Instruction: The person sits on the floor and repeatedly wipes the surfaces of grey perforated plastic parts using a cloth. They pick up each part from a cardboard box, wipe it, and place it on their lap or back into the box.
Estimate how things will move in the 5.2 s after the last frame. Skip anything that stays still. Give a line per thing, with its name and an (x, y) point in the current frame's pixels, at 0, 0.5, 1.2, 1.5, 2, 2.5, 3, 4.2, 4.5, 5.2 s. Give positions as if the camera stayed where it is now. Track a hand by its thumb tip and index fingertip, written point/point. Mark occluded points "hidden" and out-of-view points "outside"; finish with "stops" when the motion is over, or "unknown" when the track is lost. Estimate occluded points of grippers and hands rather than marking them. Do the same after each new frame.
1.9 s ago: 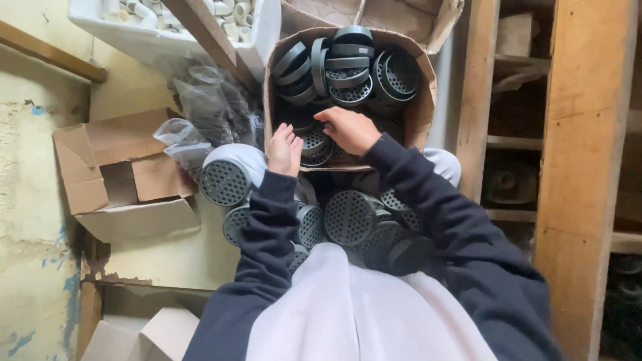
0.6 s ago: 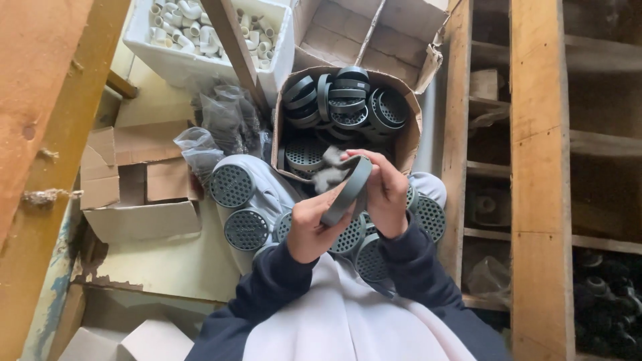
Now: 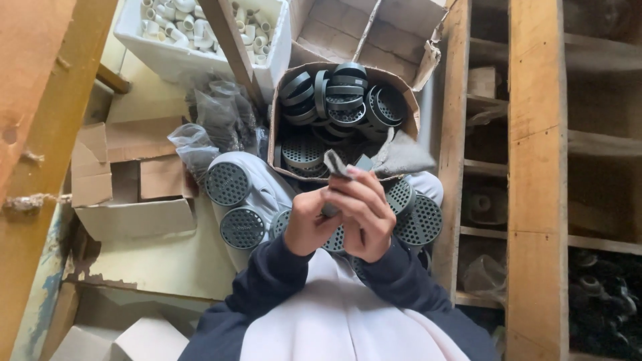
grey cloth: (386, 160) (340, 201) (371, 193) (385, 190) (344, 198) (363, 147) (345, 200) (335, 173) (330, 170) (330, 185)
small grey perforated plastic cap: (346, 186) (355, 188) (346, 198) (327, 167) (329, 178) (344, 184) (335, 171) (321, 176) (316, 178) (317, 181)
left hand: (345, 208)/(342, 209) (363, 205)/(368, 196) (339, 189)/(360, 175) (332, 176)/(317, 166) (344, 177)/(321, 151) (350, 190)/(348, 183) (325, 172)/(327, 151) (294, 160)/(319, 141) (289, 159)/(315, 140) (293, 162)/(316, 146)
right hand: (351, 205)/(327, 195) (362, 181)/(346, 174) (346, 192)/(335, 208) (421, 168)/(403, 154) (350, 165)/(338, 145) (369, 173)/(355, 151) (365, 164)/(350, 154) (337, 185)/(324, 186) (325, 186)/(320, 178) (330, 187)/(324, 184)

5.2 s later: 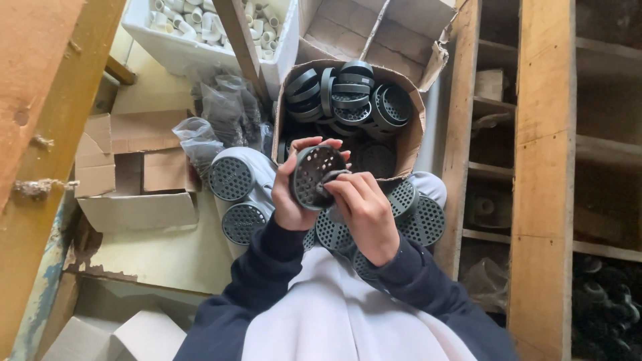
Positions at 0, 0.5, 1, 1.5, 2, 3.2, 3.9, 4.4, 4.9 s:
grey cloth: (332, 182) (359, 174) (365, 176) (378, 187) (308, 220) (356, 173) (350, 175) (387, 178) (343, 163)
small grey perforated plastic cap: (319, 178) (319, 176) (324, 180) (321, 182) (258, 175) hidden hidden hidden hidden
large grey perforated plastic cap: (304, 150) (304, 150) (304, 150) (304, 150) (304, 150) (314, 146) (316, 131) (337, 160) (322, 158)
left hand: (295, 158)/(319, 142) (296, 156)/(318, 141) (302, 161)/(324, 147) (301, 163)/(327, 152) (240, 169)/(247, 158) (311, 123)/(300, 129) (310, 120)/(280, 125) (319, 154)/(332, 151) (296, 159)/(324, 147)
right hand: (332, 184)/(326, 180) (336, 190)/(334, 190) (327, 197)/(337, 196) (313, 204)/(327, 201) (314, 194)/(302, 182) (343, 130)/(337, 128) (332, 130)/(337, 127) (438, 107)/(408, 101) (333, 187)/(331, 156)

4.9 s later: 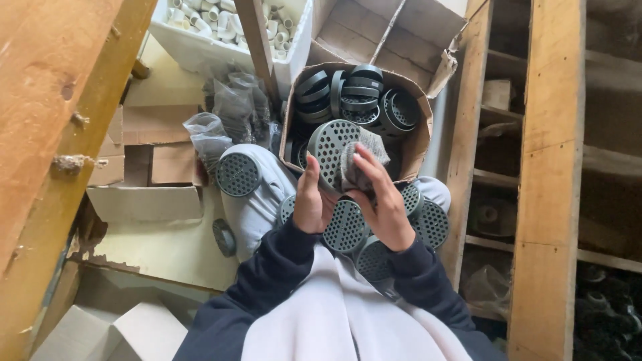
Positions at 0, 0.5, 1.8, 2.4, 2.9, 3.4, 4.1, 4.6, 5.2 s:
grey cloth: (361, 160) (354, 156) (368, 164) (414, 145) (398, 153) (404, 163) (353, 167) (360, 173) (354, 163)
large grey perforated plastic cap: (337, 155) (333, 161) (364, 192) (373, 173) (357, 177) (353, 165) (336, 183) (337, 186) (339, 187)
left hand: (311, 155)/(340, 145) (299, 158)/(329, 161) (352, 219)/(369, 206) (355, 208)/(370, 189) (356, 178)/(345, 179) (338, 153)/(333, 141) (309, 175)/(331, 131) (312, 177)/(336, 127) (319, 168)/(352, 131)
right hand: (349, 185)/(350, 153) (336, 185)/(327, 161) (401, 161)/(370, 155) (419, 150)/(401, 146) (404, 164)/(387, 149) (419, 171)/(403, 146) (360, 173)/(352, 158) (359, 184)/(362, 167) (350, 176)/(350, 159)

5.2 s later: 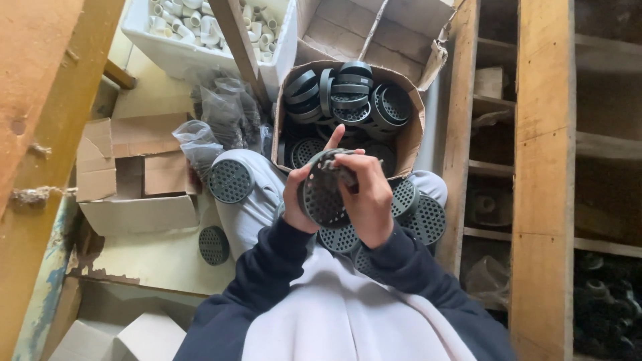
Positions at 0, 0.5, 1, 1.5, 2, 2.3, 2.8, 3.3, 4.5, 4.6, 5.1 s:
grey cloth: (341, 165) (336, 178) (337, 199) (372, 155) (330, 174) (334, 174) (333, 171) (371, 169) (365, 165) (359, 164) (336, 161)
large grey perforated plastic cap: (330, 190) (333, 198) (313, 182) (339, 166) (325, 152) (333, 147) (334, 147) (343, 169) (294, 212) stops
left hand: (306, 172)/(338, 132) (312, 173)/(338, 145) (277, 150)/(316, 137) (323, 171)/(328, 168) (297, 164)/(323, 161) (297, 155)/(322, 160) (298, 152)/(324, 150) (306, 178)/(321, 158) (308, 141)/(313, 133) (325, 135)/(326, 132) (321, 139)/(300, 138)
right hand: (339, 178)/(336, 161) (338, 186)/(335, 169) (337, 216)/(331, 201) (375, 175)/(370, 157) (322, 199)/(318, 174) (315, 200)/(311, 176) (322, 205)/(313, 184) (365, 173)/(374, 148) (360, 153)/(359, 147) (352, 146)/(349, 138) (329, 150)/(336, 157)

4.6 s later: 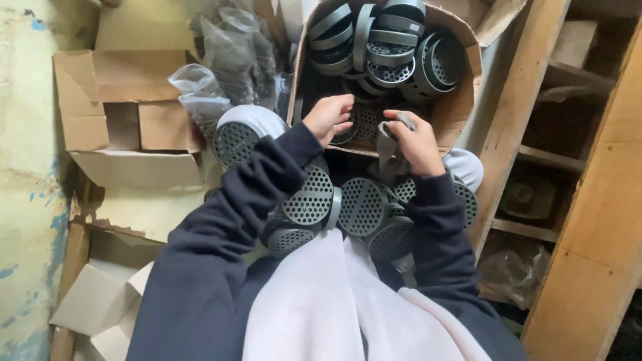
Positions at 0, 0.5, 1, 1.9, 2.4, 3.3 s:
grey cloth: (391, 148) (360, 129) (419, 102) (377, 173) (377, 221) (380, 206)
small grey perforated plastic cap: hidden (325, 105) (364, 90) (355, 186) (373, 217) (351, 213)
left hand: (353, 103)/(353, 97) (345, 99)/(319, 93) (364, 102)/(363, 90) (338, 178)/(361, 203) (361, 208)/(356, 237) (362, 214)/(357, 190)
right hand: (386, 125)/(384, 113) (353, 115)/(360, 123) (439, 77)/(425, 72) (367, 218)/(350, 172) (398, 238)/(368, 203) (416, 221)/(402, 188)

